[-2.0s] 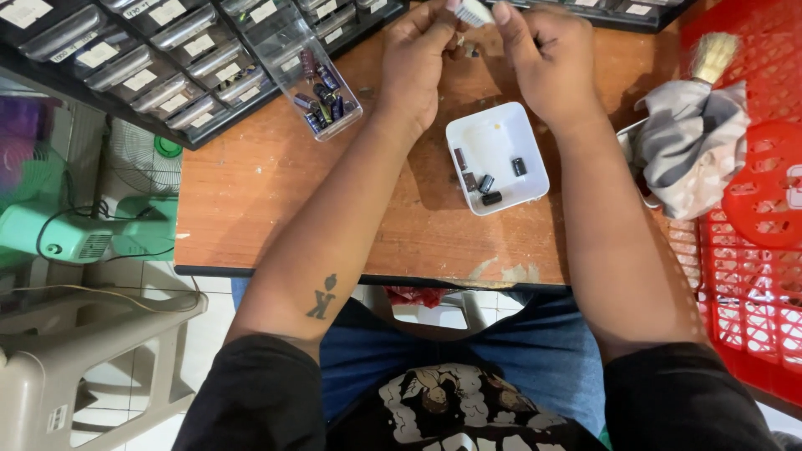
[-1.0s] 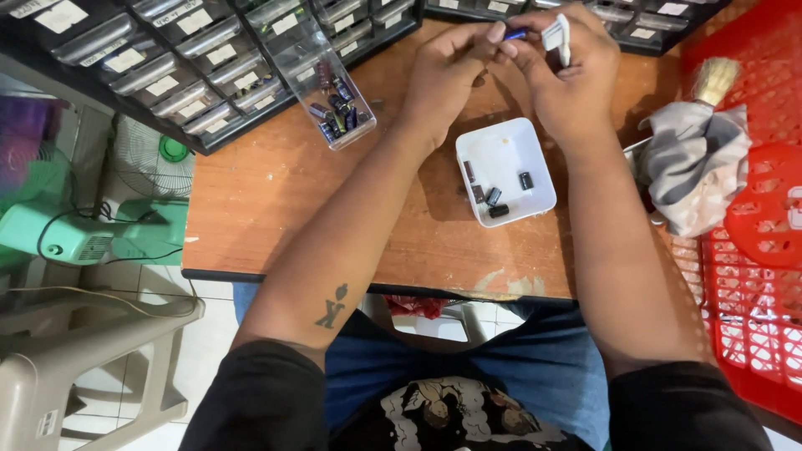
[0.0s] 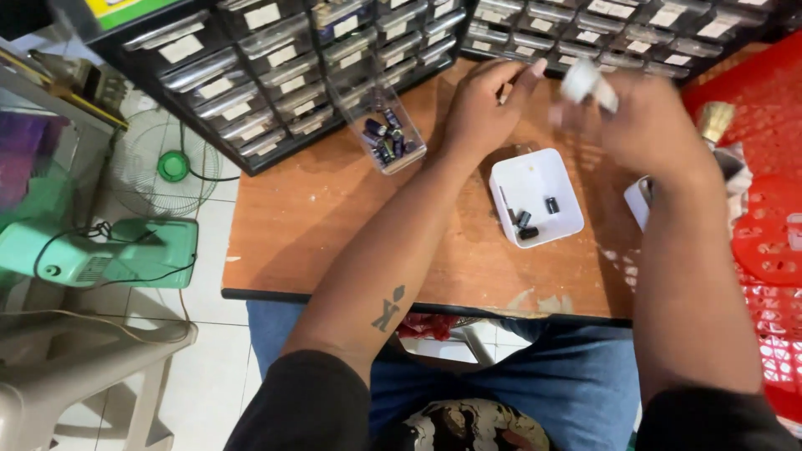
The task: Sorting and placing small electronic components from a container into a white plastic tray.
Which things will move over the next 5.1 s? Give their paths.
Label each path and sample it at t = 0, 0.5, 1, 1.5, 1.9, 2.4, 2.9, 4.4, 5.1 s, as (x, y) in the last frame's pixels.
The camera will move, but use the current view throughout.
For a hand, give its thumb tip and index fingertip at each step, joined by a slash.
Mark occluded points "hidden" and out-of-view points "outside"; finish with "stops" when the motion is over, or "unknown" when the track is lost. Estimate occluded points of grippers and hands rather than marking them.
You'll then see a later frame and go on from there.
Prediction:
white toothbrush: (594, 85) (519, 209) (563, 76) (561, 82) (607, 44) (558, 52) (544, 59) stops
black capacitor: (523, 218) (523, 218) (553, 91) (545, 72) (537, 55) (537, 42) (529, 44) (529, 57) (527, 54)
left hand: (540, 69)/(537, 74) (542, 64)/(544, 82) (542, 87)/(542, 77) (532, 81)/(531, 81) (525, 61)/(525, 77) (531, 56)/(531, 72) (522, 61)/(526, 69) stops
right hand: (561, 117)/(583, 124) (539, 222)/(522, 208) (571, 100)/(562, 72) (556, 92)/(557, 71) (575, 66)/(580, 77) (579, 61)/(557, 91) (560, 69)/(562, 99) (557, 66)/(556, 107) (555, 71)/(565, 106)

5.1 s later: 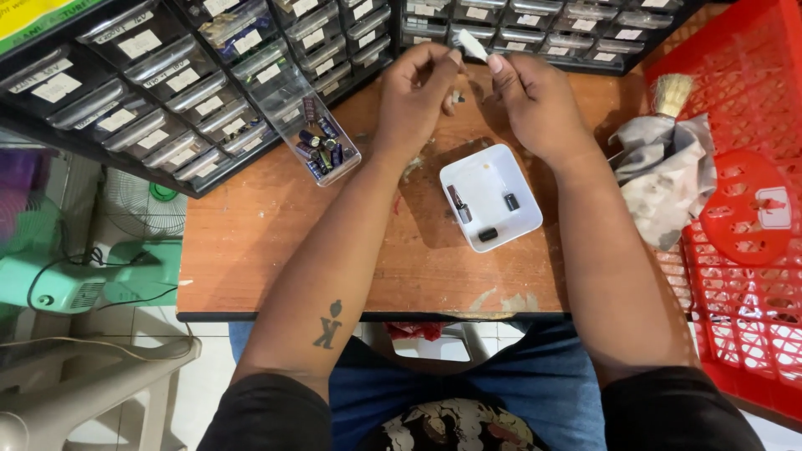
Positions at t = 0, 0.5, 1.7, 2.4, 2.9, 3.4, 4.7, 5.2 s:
black capacitor: (457, 49) (457, 46) (476, 65) (450, 41) hidden hidden hidden hidden
left hand: (457, 59)/(462, 72) (456, 55)/(458, 71) (471, 72)/(472, 86) (445, 50)/(451, 60) (452, 55)/(457, 68) (455, 61)/(461, 75) (443, 51)/(449, 63) (438, 49)/(444, 60)

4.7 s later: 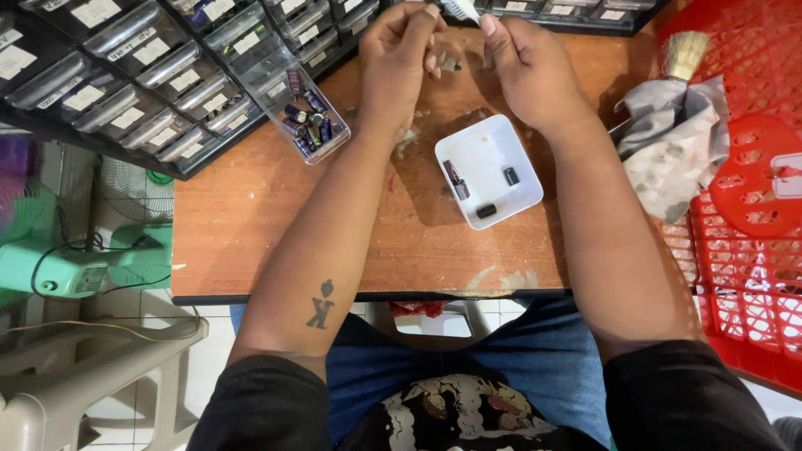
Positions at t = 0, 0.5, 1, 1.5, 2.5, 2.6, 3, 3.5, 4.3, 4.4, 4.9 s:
left hand: (435, 11)/(442, 26) (429, 10)/(436, 22) (449, 26)/(451, 41) (451, 27)/(455, 43) (428, 13)/(432, 30) (425, 11)/(431, 26) (440, 19)/(443, 38) (445, 23)/(449, 41) (425, 17)/(429, 29) (437, 28)/(441, 30) (466, 41)/(464, 62)
right hand: (485, 22)/(496, 65) (487, 24)/(506, 63) (487, 20)/(504, 64) (487, 18)/(503, 64) (486, 21)/(503, 62) (484, 22)/(502, 64) (486, 20)/(502, 62) (484, 18)/(496, 63) (495, 14)/(518, 59) (488, 20)/(525, 59) (480, 21)/(513, 61)

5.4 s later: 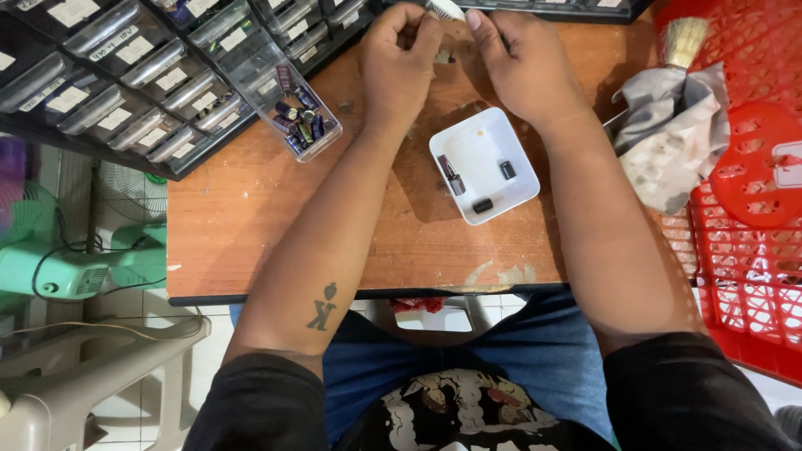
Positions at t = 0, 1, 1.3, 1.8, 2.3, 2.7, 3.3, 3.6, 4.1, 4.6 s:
white toothbrush: (452, 10) (452, 10) (454, 10) (471, 6) (452, 7) hidden hidden hidden hidden hidden
black capacitor: hidden hidden hidden (449, 9) hidden hidden hidden (432, 2) (437, 4) (439, 6)
left hand: (431, 21)/(436, 38) (446, 26)/(439, 50) (444, 25)/(440, 46) (440, 20)/(443, 39) (442, 18)/(441, 38) (431, 12)/(440, 29) (429, 7)/(434, 27) (427, 12)/(433, 21) (431, 16)/(435, 30) (433, 15)/(437, 30)
right hand: (473, 14)/(507, 57) (469, 15)/(500, 56) (470, 14)/(505, 55) (483, 7)/(503, 46) (472, 13)/(496, 56) outside/(512, 44) (492, 1)/(500, 47) (483, 0)/(488, 48) outside/(492, 45) (486, 3)/(517, 45)

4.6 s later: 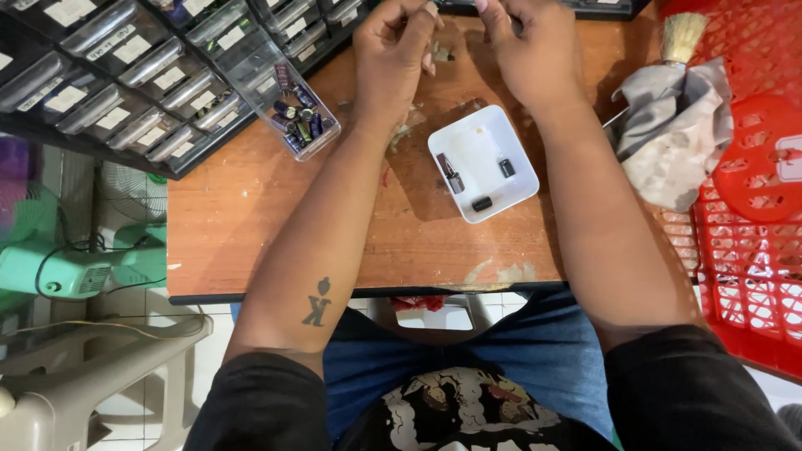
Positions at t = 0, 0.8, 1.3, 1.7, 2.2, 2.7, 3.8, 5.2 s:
white toothbrush: hidden (519, 7) (509, 12) (512, 11) (463, 8) outside outside outside
black capacitor: (439, 4) hidden hidden (471, 21) (459, 3) outside stops
left hand: (432, 14)/(436, 28) (444, 15)/(446, 32) (467, 29)/(469, 51) (469, 26)/(469, 37) (441, 12)/(440, 29) (438, 7)/(446, 12) (433, 3)/(441, 3) outside/(439, 6)
right hand: (486, 1)/(517, 43) outside/(503, 18) (471, 4)/(475, 22) outside/(490, 22) (465, 9)/(479, 42) outside/(525, 19) outside/(515, 35) outside/(502, 38)

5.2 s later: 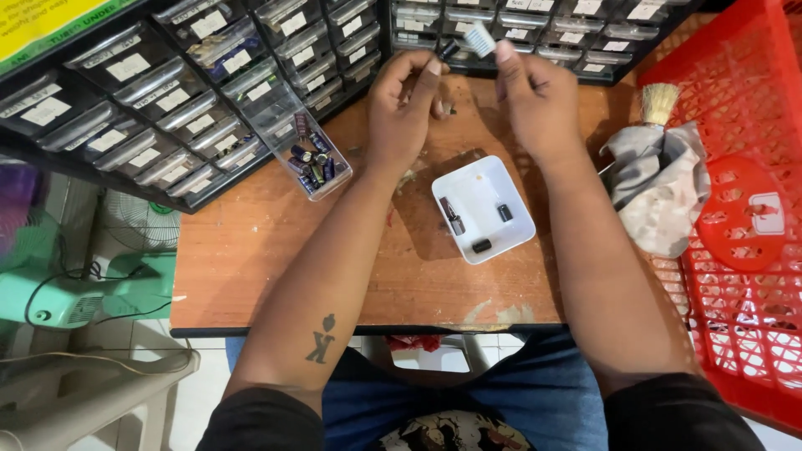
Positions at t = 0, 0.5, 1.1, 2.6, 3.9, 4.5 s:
white toothbrush: (489, 45) (543, 55) (406, 111) (466, 217) (492, 51) (474, 55)
black capacitor: (449, 51) (469, 75) hidden hidden hidden hidden
black capacitor: (504, 213) (504, 213) (504, 213) hidden (447, 49) (457, 69)
left hand: (438, 66)/(445, 72) (457, 86)/(462, 91) (460, 94)/(473, 68) (447, 80)/(452, 89) (427, 61)/(442, 75) (445, 81)/(452, 77)
right hand: (501, 49)/(499, 99) (478, 73)/(489, 52) (364, 132)/(360, 111) (486, 233)/(488, 204) (506, 60)/(493, 93) (482, 62)/(486, 96)

